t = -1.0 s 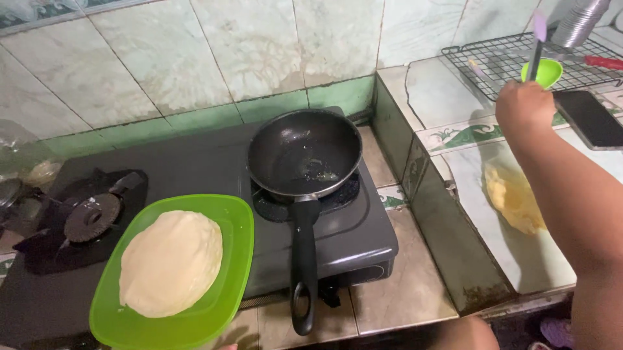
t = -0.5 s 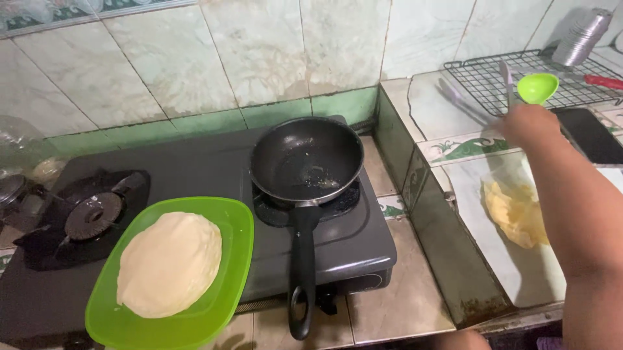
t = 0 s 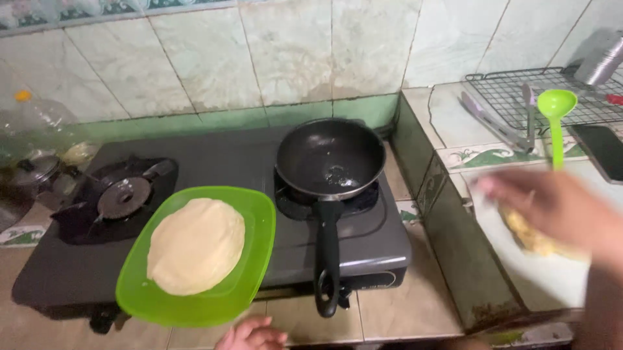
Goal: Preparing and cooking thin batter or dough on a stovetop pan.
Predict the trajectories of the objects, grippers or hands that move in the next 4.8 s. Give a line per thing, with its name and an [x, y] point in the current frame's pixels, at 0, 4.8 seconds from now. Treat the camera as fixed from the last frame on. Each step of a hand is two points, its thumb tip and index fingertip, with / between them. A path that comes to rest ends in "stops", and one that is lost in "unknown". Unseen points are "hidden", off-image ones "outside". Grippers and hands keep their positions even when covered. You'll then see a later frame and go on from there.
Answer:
black frying pan: [330, 165] [332, 119]
right hand: [485, 189]/[479, 187] [406, 225]/[384, 218]

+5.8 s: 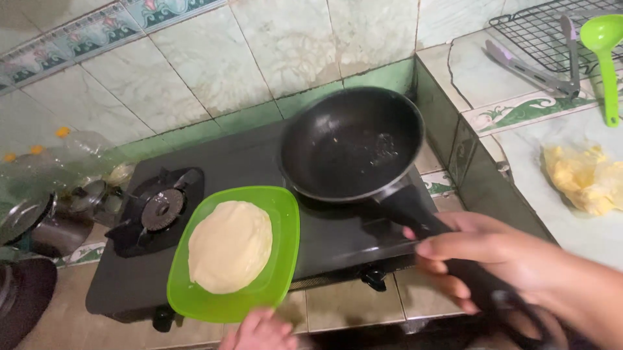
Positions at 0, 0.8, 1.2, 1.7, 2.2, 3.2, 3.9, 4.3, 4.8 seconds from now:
black frying pan: [352, 148] [349, 105] [324, 112] [317, 128] [306, 81] [331, 124] [306, 96] [300, 63] [291, 74]
left hand: [240, 317]/[279, 303] [365, 206]/[381, 205] [301, 156]/[292, 169] [279, 158]/[276, 175] [264, 127]/[270, 141] [295, 224]/[275, 241] [281, 170]/[274, 179] [289, 176]/[286, 181] [287, 191]/[279, 196]
right hand: [428, 247]/[428, 249] [340, 235]/[336, 243] [460, 219]/[453, 209] [492, 216]/[490, 207] [494, 213]/[493, 205] [501, 214]/[501, 205] [500, 211]/[504, 207] stops

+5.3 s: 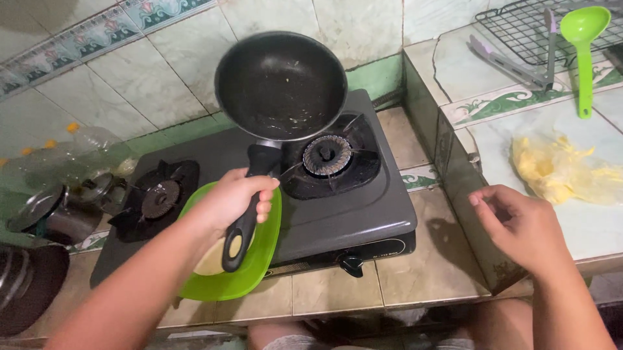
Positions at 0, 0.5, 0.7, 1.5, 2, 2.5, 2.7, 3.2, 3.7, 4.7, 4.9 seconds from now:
black frying pan: [280, 91] [280, 77] [283, 74] [291, 107] [290, 106] [308, 110] [301, 123] [308, 131] [304, 132] [296, 126] [297, 128]
left hand: [275, 183]/[267, 189] [279, 170]/[274, 176] [279, 183]/[275, 183] [259, 196]/[243, 207] [272, 143]/[264, 154] [288, 172]/[273, 186] [281, 191]/[267, 203] [287, 198]/[275, 206] [282, 197]/[271, 206] [274, 198]/[261, 208] [276, 202]/[262, 210]
right hand: [475, 202]/[481, 198] [477, 203]/[482, 198] [478, 201]/[483, 197] [477, 202]/[483, 196] [476, 200]/[482, 196] [477, 205]/[481, 199] [569, 197]/[581, 192] [572, 211]/[587, 233] [540, 221]/[552, 238] [574, 103]/[592, 91] [573, 110]/[593, 95]

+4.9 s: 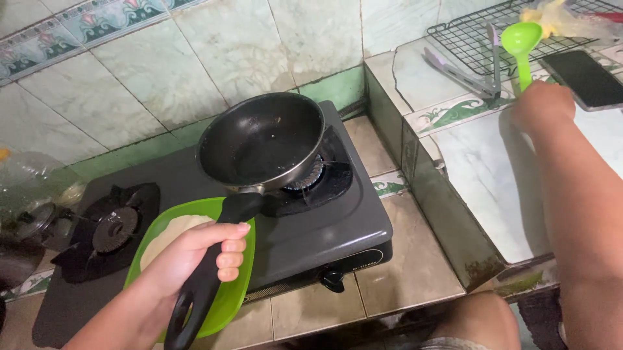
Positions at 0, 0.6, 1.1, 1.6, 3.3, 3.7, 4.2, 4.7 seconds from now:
black frying pan: [261, 146] [260, 148] [268, 151] [268, 156] [260, 153] [266, 153] [262, 153] [259, 154]
green plastic ladle: [523, 58] [546, 35] [545, 37] [534, 55] hidden [515, 50] [476, 60] [452, 36]
left hand: [243, 230]/[227, 241] [238, 232]/[224, 245] [242, 237]/[227, 250] [257, 247]/[244, 259] [249, 267]/[234, 280] [252, 267]/[237, 281] [261, 262]/[246, 275] [271, 260]/[262, 276]
right hand: [519, 114]/[535, 99] [558, 78]/[569, 59] [545, 68]/[539, 71] [551, 80]/[544, 81] unknown

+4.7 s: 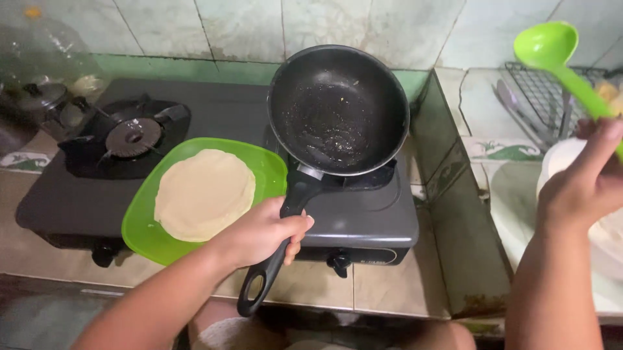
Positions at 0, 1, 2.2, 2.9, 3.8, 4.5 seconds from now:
black frying pan: [337, 116] [337, 90] [361, 95] [356, 71] [354, 82] [338, 95]
green plastic ladle: [565, 73] [419, 94] [465, 70] [480, 76] [434, 82] [430, 100]
left hand: [311, 222]/[297, 233] [292, 195]/[275, 204] [349, 181]/[335, 197] [350, 196]/[341, 197] [326, 193]/[312, 198] [342, 218]/[335, 222]
right hand: [603, 140]/[576, 135] [474, 129]/[471, 132] [494, 148]/[501, 145] [502, 150]/[509, 146] [480, 150]/[490, 140] [485, 166]/[477, 160]

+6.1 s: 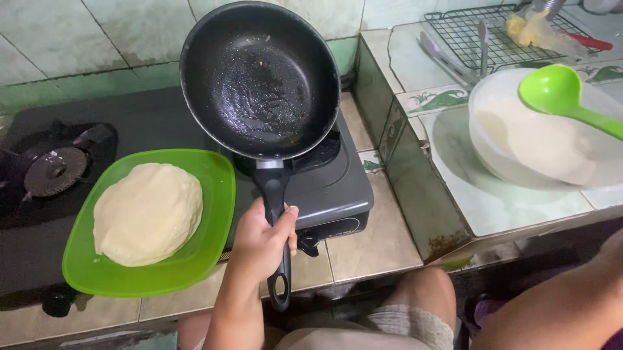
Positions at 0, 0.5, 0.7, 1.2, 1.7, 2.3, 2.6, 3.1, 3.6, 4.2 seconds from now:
black frying pan: [261, 87] [268, 85] [271, 83] [317, 60] [393, 40] [521, 50] [550, 59] [532, 58] [522, 60] [511, 61]
green plastic ladle: hidden hidden hidden [570, 138] [569, 149] [602, 155] [567, 130] [558, 163] [552, 133] [580, 151]
left hand: [295, 210]/[291, 215] [297, 211]/[293, 214] [298, 209]/[293, 214] [319, 199]/[312, 203] [362, 179]/[349, 180] [403, 150]/[384, 142] [418, 154]/[400, 146] [414, 159]/[396, 152] [422, 165]/[403, 159] [419, 168]/[401, 163]

